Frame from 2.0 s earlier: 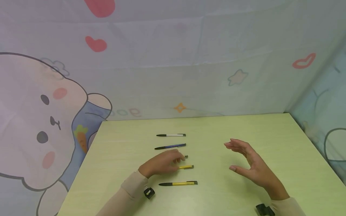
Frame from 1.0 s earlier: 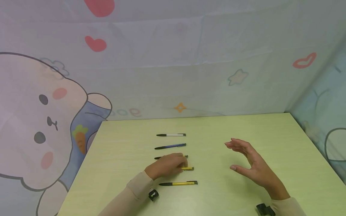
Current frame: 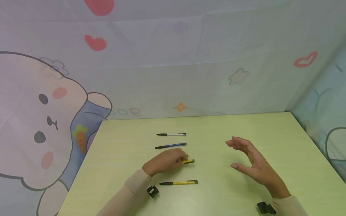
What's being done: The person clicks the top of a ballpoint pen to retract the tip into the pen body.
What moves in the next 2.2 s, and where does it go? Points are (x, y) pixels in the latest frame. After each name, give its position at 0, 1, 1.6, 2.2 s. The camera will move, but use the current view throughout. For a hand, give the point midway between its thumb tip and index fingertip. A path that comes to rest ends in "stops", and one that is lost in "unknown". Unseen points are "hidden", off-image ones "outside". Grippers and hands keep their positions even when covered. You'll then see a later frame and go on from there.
yellow and black ballpoint pen: (183, 163) (183, 150) (183, 148) (187, 148)
left hand: (183, 158) (185, 145) (185, 141) (188, 140)
right hand: (228, 149) (229, 148) (229, 144) (226, 142)

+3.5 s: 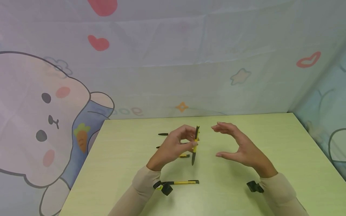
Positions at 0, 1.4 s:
right hand: (213, 138) (201, 138)

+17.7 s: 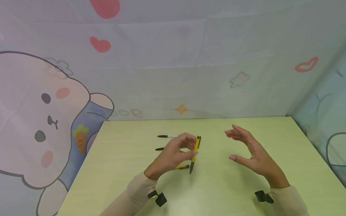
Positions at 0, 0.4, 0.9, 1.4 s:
right hand: (227, 140) (223, 139) (216, 137) (210, 138)

